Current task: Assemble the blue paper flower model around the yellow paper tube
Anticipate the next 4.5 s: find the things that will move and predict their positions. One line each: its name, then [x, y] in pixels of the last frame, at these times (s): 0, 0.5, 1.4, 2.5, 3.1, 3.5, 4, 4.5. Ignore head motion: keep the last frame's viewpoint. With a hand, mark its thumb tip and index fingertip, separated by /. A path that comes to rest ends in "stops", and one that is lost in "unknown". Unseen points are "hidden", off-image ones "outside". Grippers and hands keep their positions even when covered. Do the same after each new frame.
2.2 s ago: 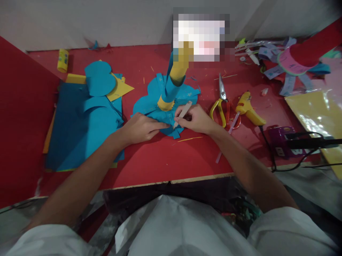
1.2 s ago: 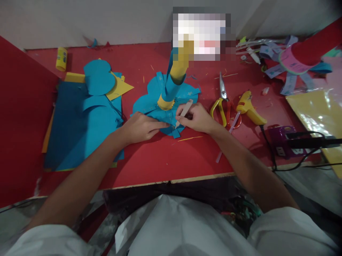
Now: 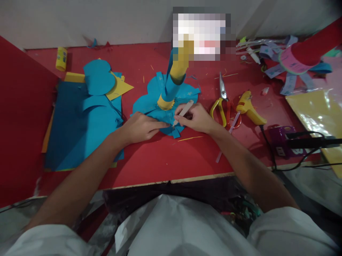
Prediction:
white pen: [183, 112] [184, 112] [184, 111] [184, 112] [184, 112] [184, 112] [202, 99] [190, 99]
left hand: [158, 126]/[167, 126] [157, 126]/[167, 126] [158, 125]/[167, 126] [157, 126]/[167, 126] [158, 125]/[167, 126] [157, 126]/[168, 126] [146, 103]/[150, 96] [153, 109]/[161, 99]
right hand: [173, 118]/[177, 120] [174, 117]/[176, 119] [173, 117]/[178, 119] [175, 116]/[179, 119] [175, 116]/[179, 119] [174, 117]/[178, 120] [190, 93]/[186, 97] [178, 104]/[177, 98]

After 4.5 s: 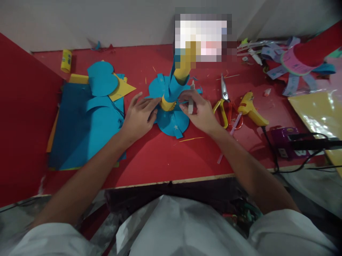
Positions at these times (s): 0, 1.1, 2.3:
blue paper flower model with yellow tube: [170, 97] [183, 98] [162, 103]
white pen: [191, 100] [199, 74] [207, 102]
left hand: [155, 109]/[163, 100] [158, 110]/[169, 100] [167, 114]/[163, 91]
right hand: [180, 105]/[179, 99] [181, 107]/[182, 96] [197, 97]/[184, 90]

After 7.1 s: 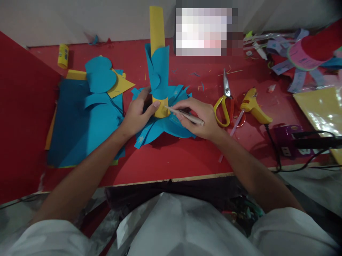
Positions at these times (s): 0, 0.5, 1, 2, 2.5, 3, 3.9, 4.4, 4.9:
blue paper flower model with yellow tube: [160, 97] [160, 97] [160, 97] [160, 97] [161, 97] [160, 97] [160, 97] [160, 97] [167, 102]
white pen: [186, 115] [186, 115] [187, 116] [186, 118] [185, 118] [186, 118] [187, 119] [185, 120] [197, 101]
left hand: [161, 104]/[160, 90] [161, 104]/[160, 90] [161, 105]/[159, 90] [161, 105]/[160, 91] [161, 104]/[160, 90] [161, 105]/[160, 89] [161, 105]/[160, 89] [161, 106]/[160, 89] [168, 113]/[160, 99]
right hand: [178, 116]/[172, 111] [178, 115]/[173, 112] [178, 116]/[173, 113] [178, 117]/[174, 117] [177, 117]/[175, 117] [178, 116]/[175, 118] [178, 117]/[176, 118] [176, 119]/[175, 120] [181, 107]/[178, 100]

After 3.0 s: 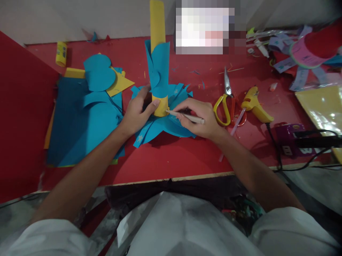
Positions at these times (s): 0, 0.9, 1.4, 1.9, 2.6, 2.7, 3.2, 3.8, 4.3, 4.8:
blue paper flower model with yellow tube: [160, 95] [160, 96] [160, 95] [167, 100] [165, 111] [164, 111] [158, 110] [160, 110] stops
white pen: [186, 117] [187, 118] [185, 119] [198, 99] [190, 111] [191, 105] [219, 110] [183, 122] stops
left hand: [161, 103]/[160, 87] [161, 103]/[160, 87] [161, 104]/[160, 87] [168, 111]/[159, 97] [172, 121]/[169, 94] [172, 118]/[165, 92] [172, 113]/[153, 87] [173, 115]/[154, 89] [174, 116]/[153, 86] [174, 114]/[154, 89]
right hand: [178, 115]/[175, 116] [178, 116]/[176, 117] [176, 118]/[175, 119] [181, 106]/[178, 98] [170, 120]/[170, 102] [174, 114]/[172, 98] [211, 108]/[196, 94] [177, 126]/[167, 116] [173, 126]/[165, 115] [174, 126]/[164, 113]

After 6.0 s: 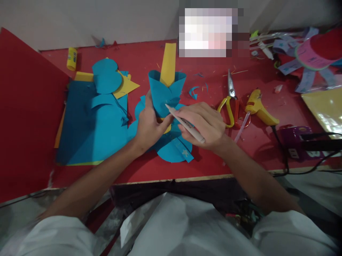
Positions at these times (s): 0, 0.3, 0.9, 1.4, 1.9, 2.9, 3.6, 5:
white pen: [186, 124] [193, 122] [193, 119] [192, 121] [186, 123] [189, 124] [187, 125] [194, 124]
right hand: [180, 125]/[174, 116] [185, 124]/[181, 113] [185, 121]/[181, 109] [184, 123]/[179, 111] [180, 127]/[171, 115] [182, 125]/[174, 115] [181, 126]/[174, 118] [186, 123]/[182, 115]

